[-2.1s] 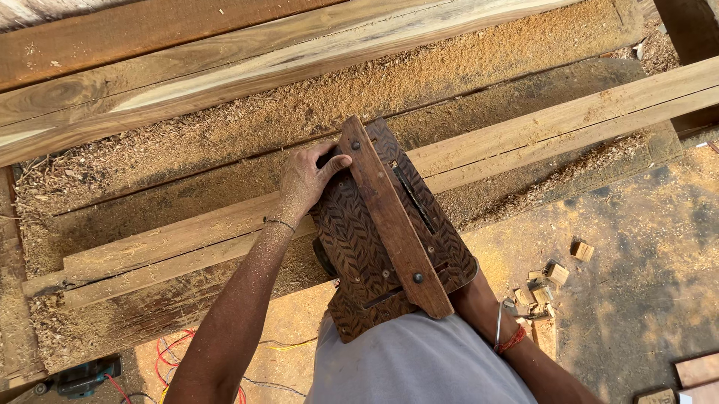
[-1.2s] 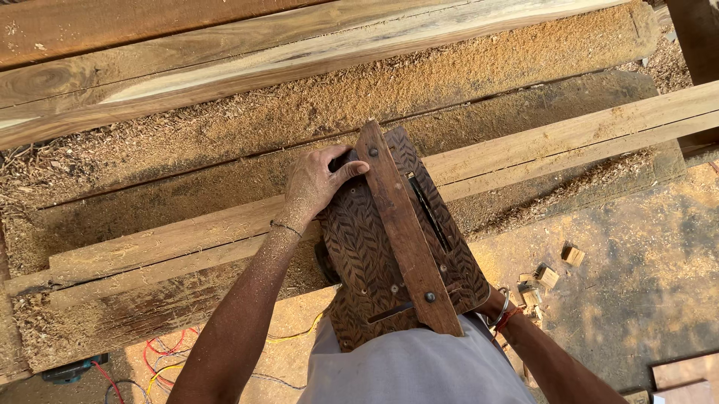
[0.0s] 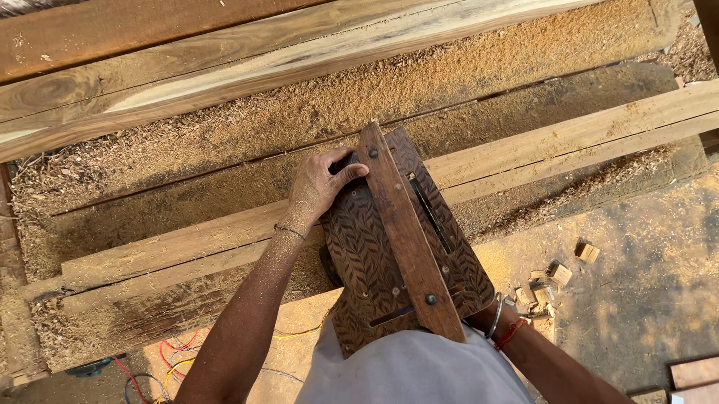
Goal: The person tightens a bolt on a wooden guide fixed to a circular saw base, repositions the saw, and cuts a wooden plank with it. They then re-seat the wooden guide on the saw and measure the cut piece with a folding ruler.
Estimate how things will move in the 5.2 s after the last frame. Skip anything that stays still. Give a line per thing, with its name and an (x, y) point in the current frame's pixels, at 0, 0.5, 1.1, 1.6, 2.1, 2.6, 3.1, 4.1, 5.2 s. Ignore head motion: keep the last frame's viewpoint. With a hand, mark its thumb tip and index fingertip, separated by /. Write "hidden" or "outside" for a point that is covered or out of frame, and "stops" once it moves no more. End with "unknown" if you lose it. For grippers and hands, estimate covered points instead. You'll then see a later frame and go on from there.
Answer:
circular saw with patterned wooden base and guide: (400, 239) (400, 250) (405, 257) (405, 251) (399, 240) (402, 233) (412, 223) (394, 228) (391, 233)
left hand: (369, 175)/(350, 152) (376, 181)/(354, 159) (375, 188)/(354, 169) (375, 180)/(353, 162) (370, 169)/(351, 149) (371, 165)/(342, 146) (391, 161)/(362, 134) (410, 139)/(406, 105) (409, 146)/(402, 112)
right hand: (437, 289)/(431, 275) (435, 297)/(430, 287) (443, 298)/(436, 291) (447, 296)/(440, 292) (482, 275)/(469, 277) (489, 266)/(477, 280) (490, 256)/(477, 265) (469, 276)/(458, 288) (427, 296)/(466, 254)

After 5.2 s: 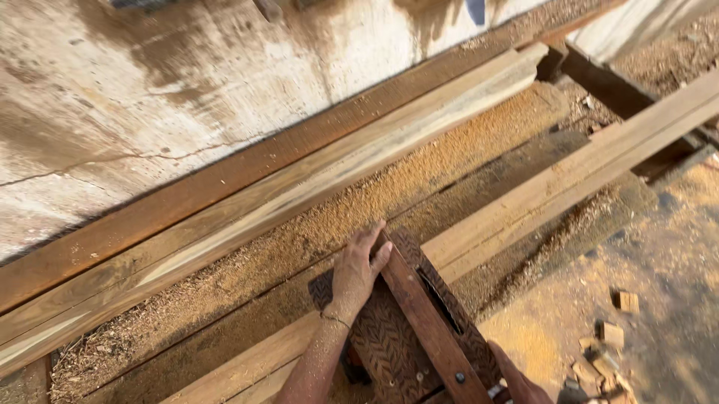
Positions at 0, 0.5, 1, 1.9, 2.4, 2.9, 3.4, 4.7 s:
circular saw with patterned wooden base and guide: (404, 331) (396, 274) (414, 316) (401, 325) (400, 325) (398, 320) (386, 267) (431, 329)
blue and white tape measure: hidden outside outside outside outside outside outside (421, 18)
left hand: (392, 246)/(380, 219) (397, 241)/(384, 221) (398, 237)/(384, 213) (385, 236)/(372, 214) (384, 236)/(371, 215) (387, 245)/(364, 218) (349, 269)/(330, 259) (377, 293)/(365, 289)

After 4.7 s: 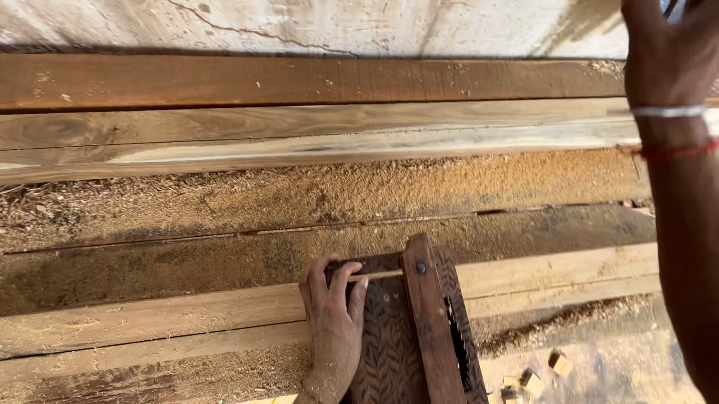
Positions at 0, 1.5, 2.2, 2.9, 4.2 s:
circular saw with patterned wooden base and guide: (407, 342) (388, 325) (390, 333) stops
blue and white tape measure: (673, 9) (631, 357) (494, 362) (363, 324) (366, 321)
left hand: (369, 281)/(357, 269) (352, 256)/(337, 241) (462, 344)/(476, 292) (359, 305)/(350, 299) (368, 306)/(359, 304)
right hand: (640, 37)/(668, 8) (543, 311)/(580, 279) (485, 305)/(475, 280) (526, 269)/(531, 263) (469, 279)/(459, 276)

